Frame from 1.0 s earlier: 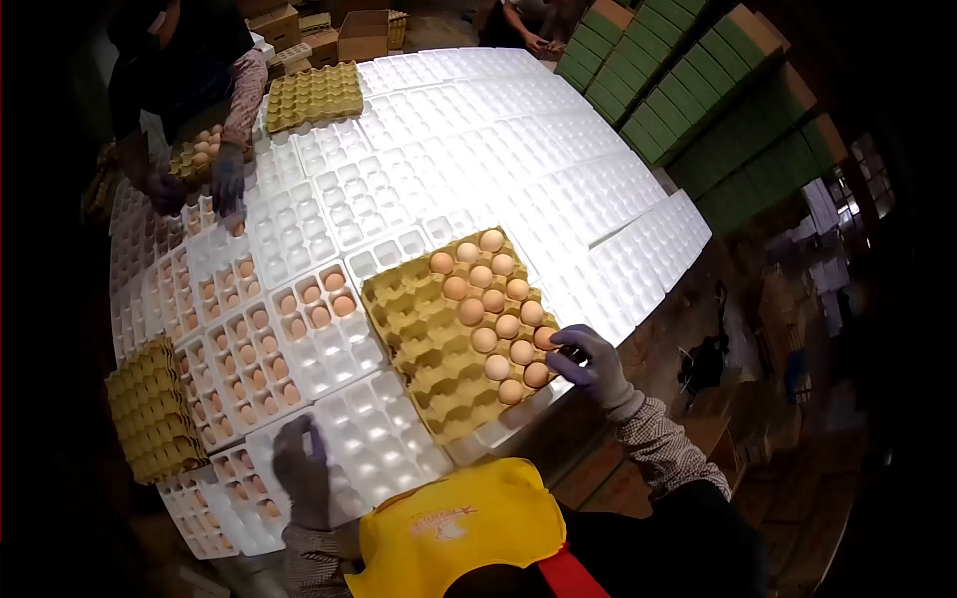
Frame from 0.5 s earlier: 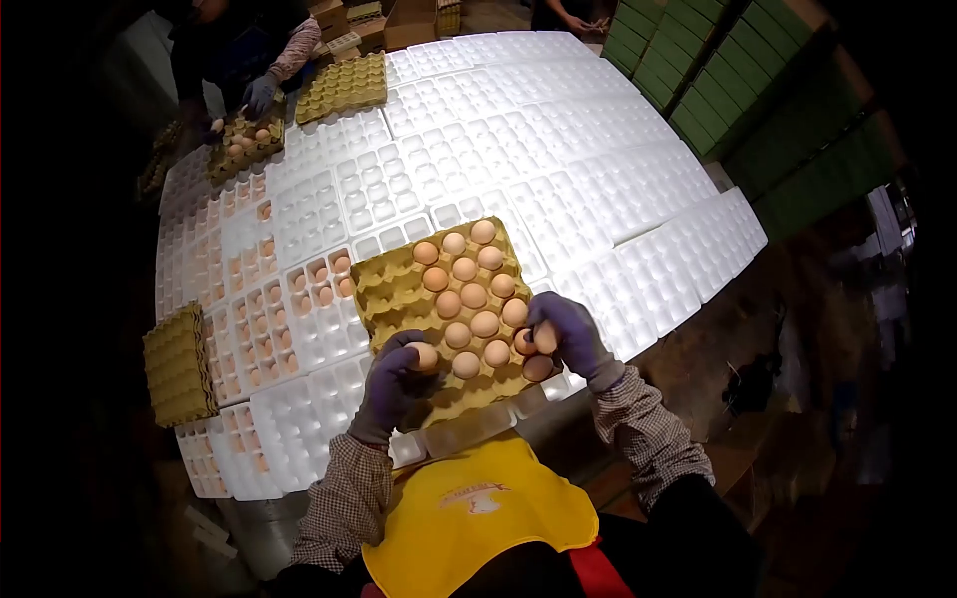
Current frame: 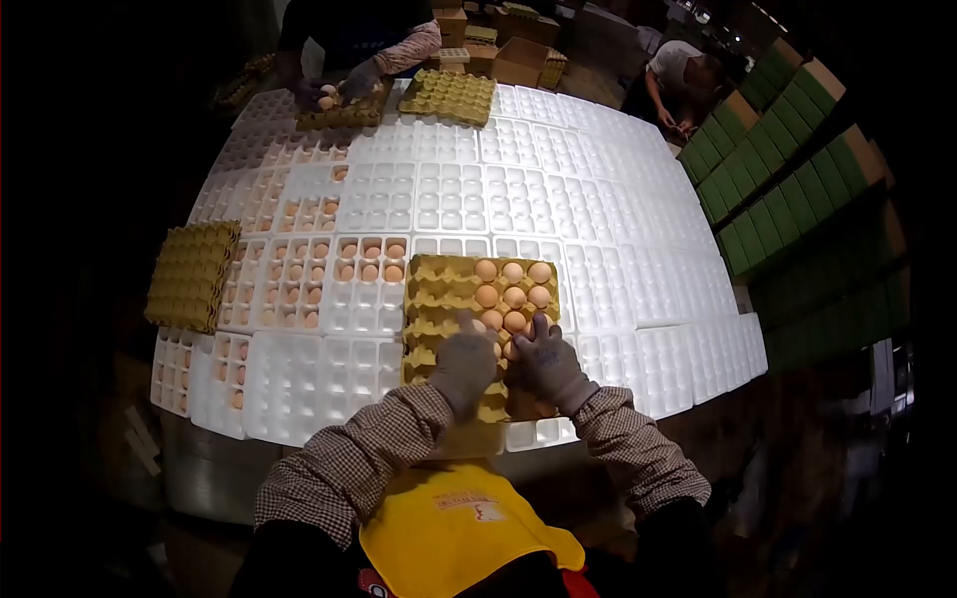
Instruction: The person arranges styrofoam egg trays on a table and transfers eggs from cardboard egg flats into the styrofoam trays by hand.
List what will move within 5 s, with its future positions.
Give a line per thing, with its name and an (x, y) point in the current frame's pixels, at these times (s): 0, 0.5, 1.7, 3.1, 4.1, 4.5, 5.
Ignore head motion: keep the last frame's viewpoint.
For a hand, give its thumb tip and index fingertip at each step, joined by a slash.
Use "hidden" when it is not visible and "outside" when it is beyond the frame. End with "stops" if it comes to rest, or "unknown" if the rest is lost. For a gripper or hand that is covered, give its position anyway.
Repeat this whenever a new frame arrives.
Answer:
handful of brown eggs: (476, 329) (245, 392) (215, 400) stops
handful of brown eggs: (520, 344) (382, 392) (236, 408) stops
handful of brown eggs: (487, 295) (487, 295) (487, 295) (490, 306) (460, 252) (193, 353) (258, 343)
handful of brown eggs: (514, 296) (514, 296) (514, 296) (507, 280) (514, 372) (299, 363) (292, 331)
left hand: (492, 355)/(489, 337) (251, 393)/(254, 396) (200, 396)/(195, 387) (501, 318)/(492, 304) (469, 263)/(456, 247) (205, 347)/(191, 347) (249, 347)/(247, 330)
right hand: (525, 355)/(523, 345) (362, 407)/(368, 382) (291, 370)/(283, 347) (514, 274)/(518, 269) (527, 361)/(504, 355) (279, 362)/(293, 354) (274, 338)/(272, 327)

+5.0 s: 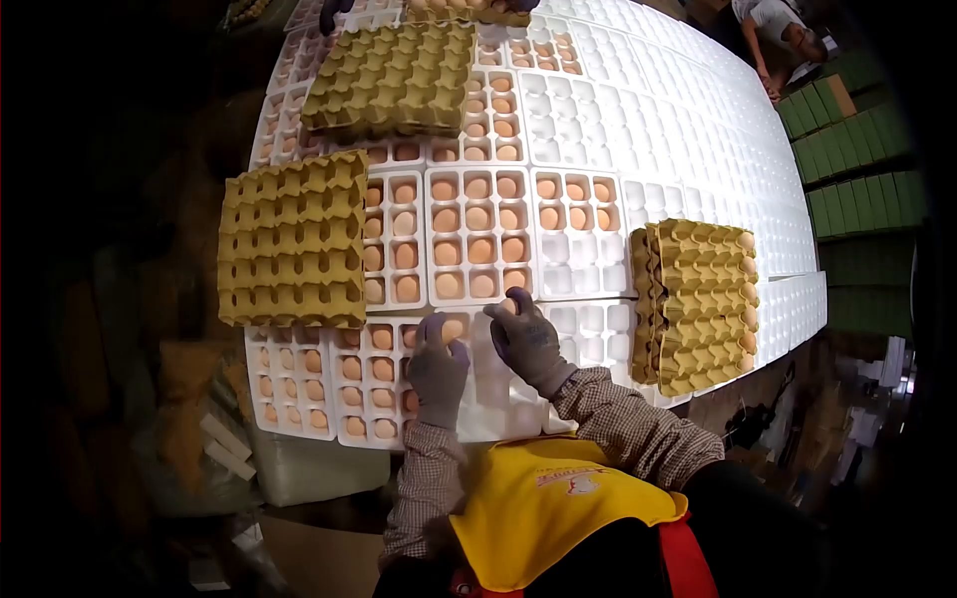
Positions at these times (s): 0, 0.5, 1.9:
handful of brown eggs: (452, 329) (515, 348) hidden
handful of brown eggs: (508, 308) (545, 329) hidden
handful of brown eggs: (749, 341) (749, 341) (766, 300)
left hand: (451, 342)/(442, 319) (515, 354)/(499, 330) (771, 248)/(779, 228)
right hand: (497, 326)/(493, 313) (522, 354)/(526, 326) (769, 299)/(769, 287)

